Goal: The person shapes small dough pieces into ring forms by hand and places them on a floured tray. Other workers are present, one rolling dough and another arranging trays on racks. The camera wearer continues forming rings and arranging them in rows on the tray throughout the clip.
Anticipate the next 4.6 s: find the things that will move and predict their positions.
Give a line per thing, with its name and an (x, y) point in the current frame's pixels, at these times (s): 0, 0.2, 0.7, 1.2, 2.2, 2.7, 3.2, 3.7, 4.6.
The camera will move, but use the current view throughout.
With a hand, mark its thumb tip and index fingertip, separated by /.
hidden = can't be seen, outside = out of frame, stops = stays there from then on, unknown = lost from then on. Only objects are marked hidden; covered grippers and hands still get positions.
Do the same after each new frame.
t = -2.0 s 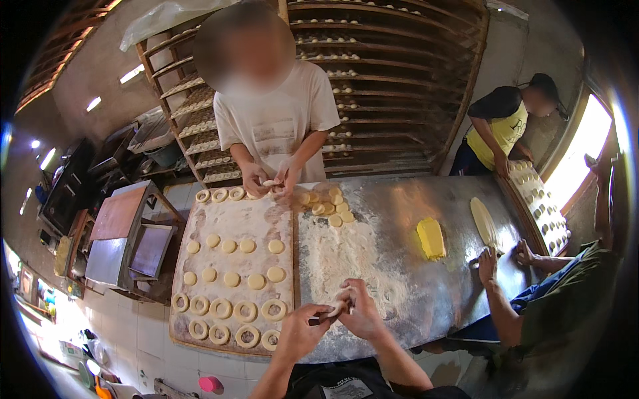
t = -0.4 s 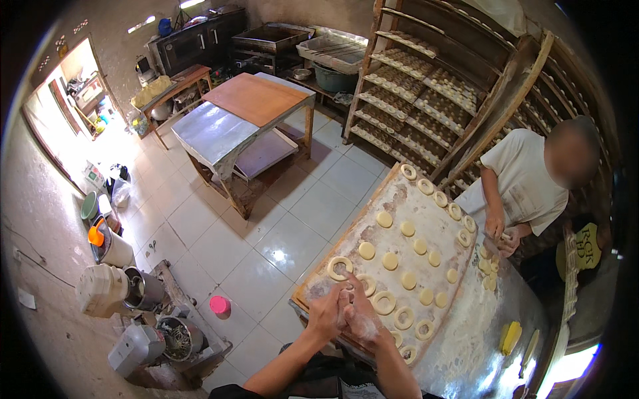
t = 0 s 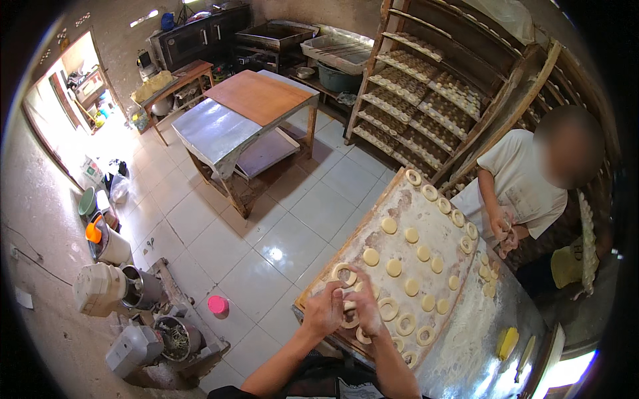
dough ring: (348, 302) (337, 281) (325, 288) (325, 291) (324, 296) stops
round dough piece: (428, 302) (428, 302) (428, 302) (428, 302) (463, 349) (478, 358) (472, 354) (457, 328) (456, 315)
round dough piece: (443, 305) (443, 305) (443, 305) (443, 305) (447, 355) (424, 351) stops
left hand: (340, 290)/(342, 281) (338, 279)/(331, 269) (321, 295)/(308, 270) (340, 290)/(335, 266) (456, 345)/(459, 337) (463, 363)/(467, 355) (465, 348)/(469, 333) (450, 320)/(451, 313) (452, 308)/(450, 295)
right hand: (352, 287)/(351, 276) (340, 281)/(349, 261) (331, 301)/(332, 291) (390, 316)/(393, 307) (455, 353)/(459, 350) (467, 350)/(483, 341) (478, 347)/(470, 334) (466, 333)/(459, 310) (464, 310)/(462, 301)

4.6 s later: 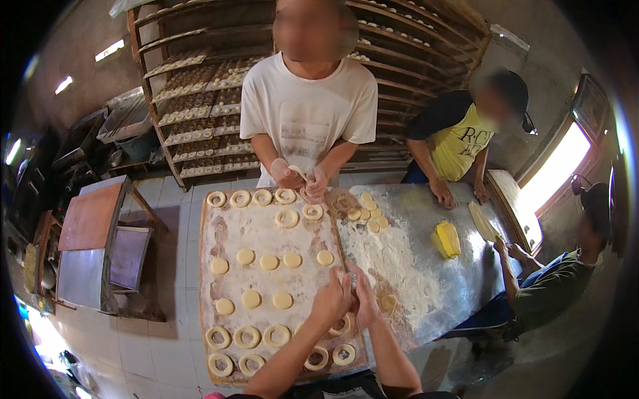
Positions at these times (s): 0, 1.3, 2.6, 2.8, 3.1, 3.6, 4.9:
round dough piece: (352, 284) (334, 297) stops
round dough piece: (283, 300) (290, 299) (425, 294) (429, 306) (406, 311) (363, 311) (324, 271)
round dough piece: (324, 257) (331, 261) (384, 287) stops
left hand: (345, 279)/(335, 267) (285, 298)/(281, 291) (404, 299)/(402, 286) (404, 310)/(395, 297) (384, 306)/(374, 297) (346, 301)/(342, 297) (313, 264)/(305, 247)
right hand: (353, 278)/(352, 263) (335, 265)/(336, 252) (408, 300)/(405, 280) (429, 289)/(409, 281) (394, 297)/(379, 284) (352, 302)/(346, 280) (333, 268)/(344, 246)

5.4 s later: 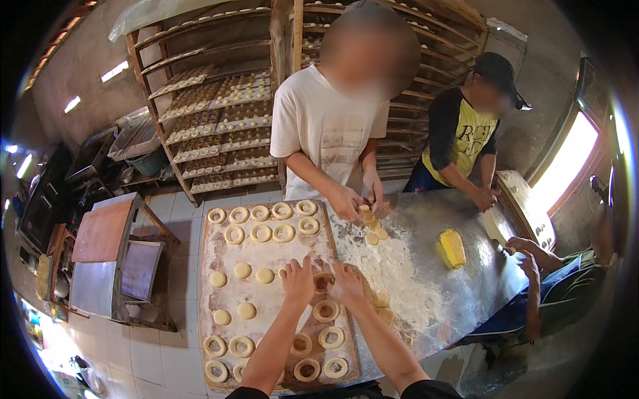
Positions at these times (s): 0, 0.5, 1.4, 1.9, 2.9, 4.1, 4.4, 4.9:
round dough piece: (380, 299) (382, 299) (415, 306) (416, 311) (347, 332) (293, 313) (298, 317) (298, 317)
left hand: (308, 278)/(306, 259) (326, 288)/(314, 275) (406, 313)/(396, 308) (394, 314)/(394, 300) (328, 317)/(326, 313) (294, 318)/(280, 297) (291, 317)/(277, 295) (358, 320)/(348, 308)
right hand: (327, 284)/(337, 260) (384, 298)/(386, 287) (404, 314)/(403, 291) (416, 307)/(402, 290) (341, 312)/(330, 296) (308, 316)/(302, 303) (326, 310)/(329, 294) (385, 321)/(388, 310)

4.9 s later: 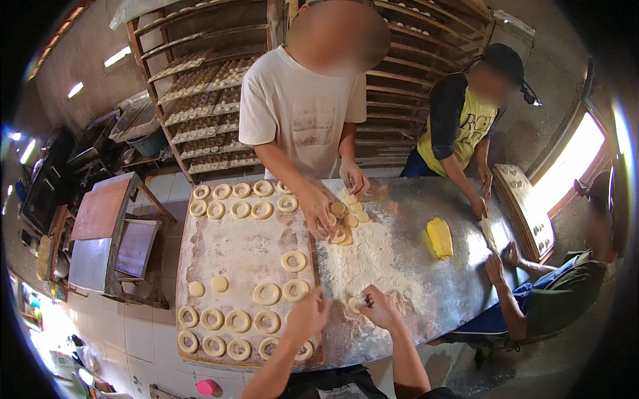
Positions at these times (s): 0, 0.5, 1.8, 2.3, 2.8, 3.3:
round dough piece: (356, 304) (379, 305) (304, 296) (266, 274) (261, 245) (270, 259)
left hand: (329, 303)/(321, 290) (377, 316)/(369, 307) (305, 289)/(302, 284) (269, 267)/(266, 264) (261, 244)/(243, 233) (271, 267)/(256, 247)
right hand: (359, 307)/(364, 297) (374, 302)/(382, 281) (310, 293)/(302, 271) (271, 272)/(271, 250) (281, 244)/(300, 225) (283, 266)/(287, 238)

